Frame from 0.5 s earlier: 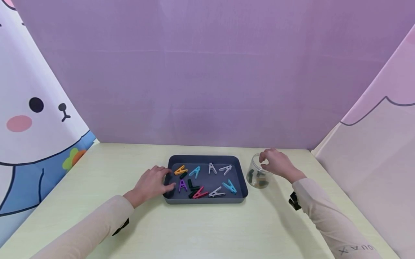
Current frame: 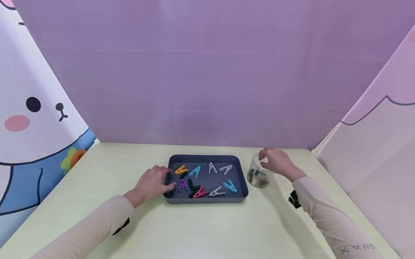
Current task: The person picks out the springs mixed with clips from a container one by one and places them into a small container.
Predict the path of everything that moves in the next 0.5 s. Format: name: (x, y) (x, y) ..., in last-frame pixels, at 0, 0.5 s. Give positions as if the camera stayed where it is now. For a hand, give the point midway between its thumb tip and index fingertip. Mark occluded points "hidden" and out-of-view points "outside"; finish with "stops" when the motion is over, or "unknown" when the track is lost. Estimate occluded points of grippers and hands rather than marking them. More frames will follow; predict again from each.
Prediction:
right hand: (260, 163) (250, 159)

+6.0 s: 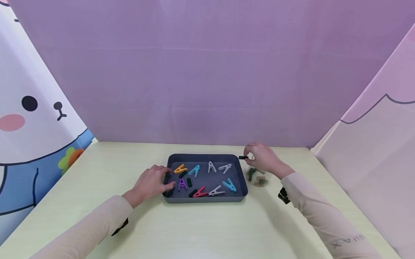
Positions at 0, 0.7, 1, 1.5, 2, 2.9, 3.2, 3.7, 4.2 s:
small black spring: (243, 158) (258, 155) (260, 157) (259, 159) hidden hidden hidden hidden hidden
right hand: (244, 159) (260, 157) (263, 159) (261, 160) (261, 160) (252, 157) (244, 160) (230, 170) (214, 180)

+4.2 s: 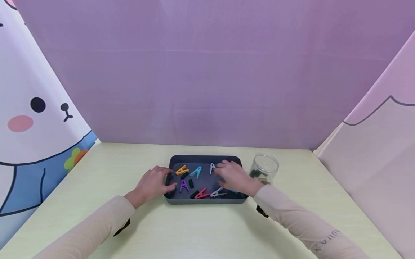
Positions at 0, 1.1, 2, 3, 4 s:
small black spring: (195, 194) (195, 194) (194, 194) (193, 193) (211, 179)
right hand: (216, 181) (194, 190) (194, 192) (194, 191) (212, 180)

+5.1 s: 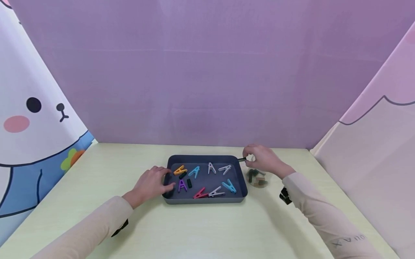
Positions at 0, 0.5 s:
small black spring: (242, 160) (255, 156)
right hand: (243, 161) (257, 158)

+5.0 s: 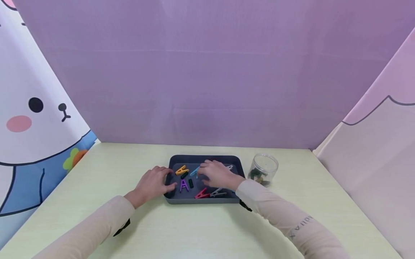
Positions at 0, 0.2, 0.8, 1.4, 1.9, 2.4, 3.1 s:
small black spring: (191, 183) (191, 183) (191, 183) (191, 184) (191, 185) (192, 183) (202, 174)
right hand: (199, 180) (195, 181) (190, 184) (189, 186) (190, 188) (191, 187) (200, 178)

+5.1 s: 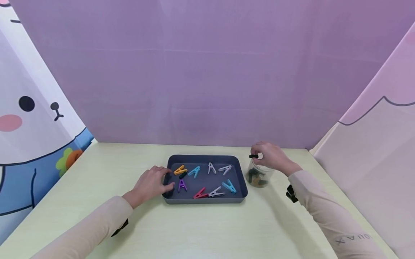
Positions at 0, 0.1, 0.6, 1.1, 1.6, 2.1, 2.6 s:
small black spring: (254, 156) (255, 156) (258, 160) (260, 162) hidden hidden hidden
right hand: (252, 159) (253, 159) (257, 162) (260, 164) (260, 164) (259, 161) unknown

